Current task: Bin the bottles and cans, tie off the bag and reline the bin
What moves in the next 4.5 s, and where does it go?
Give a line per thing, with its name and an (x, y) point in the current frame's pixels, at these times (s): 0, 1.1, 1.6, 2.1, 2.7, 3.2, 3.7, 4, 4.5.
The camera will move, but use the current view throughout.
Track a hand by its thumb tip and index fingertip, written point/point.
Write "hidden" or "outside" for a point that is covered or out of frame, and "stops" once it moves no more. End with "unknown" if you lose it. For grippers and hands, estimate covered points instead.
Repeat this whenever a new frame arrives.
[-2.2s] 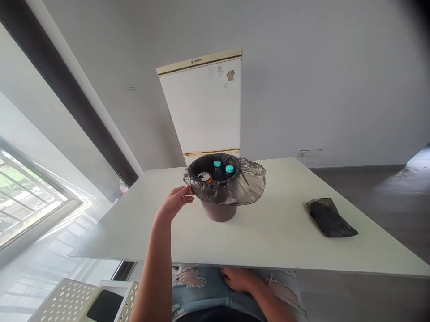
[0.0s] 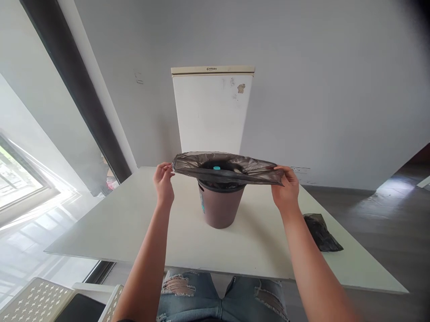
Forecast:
left hand: (173, 168)/(172, 166) (182, 145)/(184, 154) (170, 165)/(178, 155) (186, 148)/(193, 154) (216, 149)/(222, 141) (222, 156)/(224, 152) (227, 160)/(233, 156) (220, 157)/(225, 150) (227, 170)/(232, 165)
right hand: (277, 170)/(276, 170) (268, 159)/(263, 162) (270, 174)/(266, 163) (269, 150)/(259, 160) (232, 153)/(228, 150) (229, 152)/(227, 152) (226, 160)/(222, 147) (227, 157)/(228, 149) (228, 145)/(229, 146)

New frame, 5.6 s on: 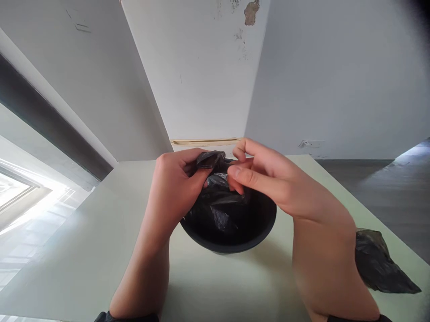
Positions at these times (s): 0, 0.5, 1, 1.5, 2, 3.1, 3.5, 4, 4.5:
filled black trash bag: (220, 204) (214, 209) (210, 205) (213, 196) (215, 198) (217, 201) (219, 202) (217, 205) (213, 205)
left hand: (211, 165)/(211, 178) (207, 160)/(189, 179) (208, 170)/(188, 186) (199, 141)/(206, 152) (196, 144)/(218, 153) (209, 154)/(212, 148) (209, 165)/(219, 176) (219, 168)/(205, 191) (208, 161)/(196, 189)
right hand: (227, 167)/(238, 174) (224, 184)/(217, 189) (228, 172)/(211, 155) (237, 145)/(222, 150) (244, 153)/(226, 132) (215, 179)/(220, 165) (227, 173)/(235, 168) (232, 170)/(228, 179) (224, 176)/(224, 180)

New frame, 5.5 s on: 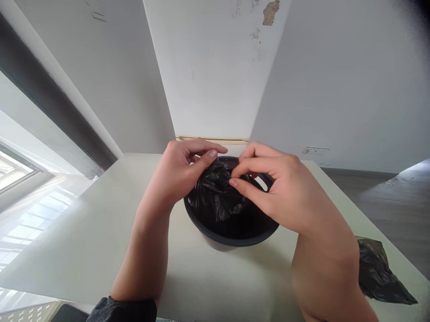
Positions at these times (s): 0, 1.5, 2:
filled black trash bag: (218, 194) (219, 197) (228, 200)
left hand: (218, 152)/(225, 154) (226, 151)/(216, 146) (244, 182)/(233, 166)
right hand: (238, 178)/(238, 188) (237, 177)/(234, 185) (244, 157)/(238, 161)

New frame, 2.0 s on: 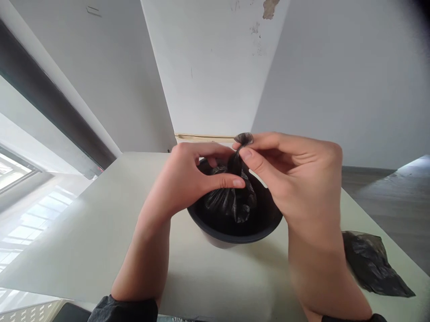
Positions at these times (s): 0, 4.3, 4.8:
left hand: (245, 178)/(233, 162) (229, 158)/(229, 155) (231, 170)/(231, 170)

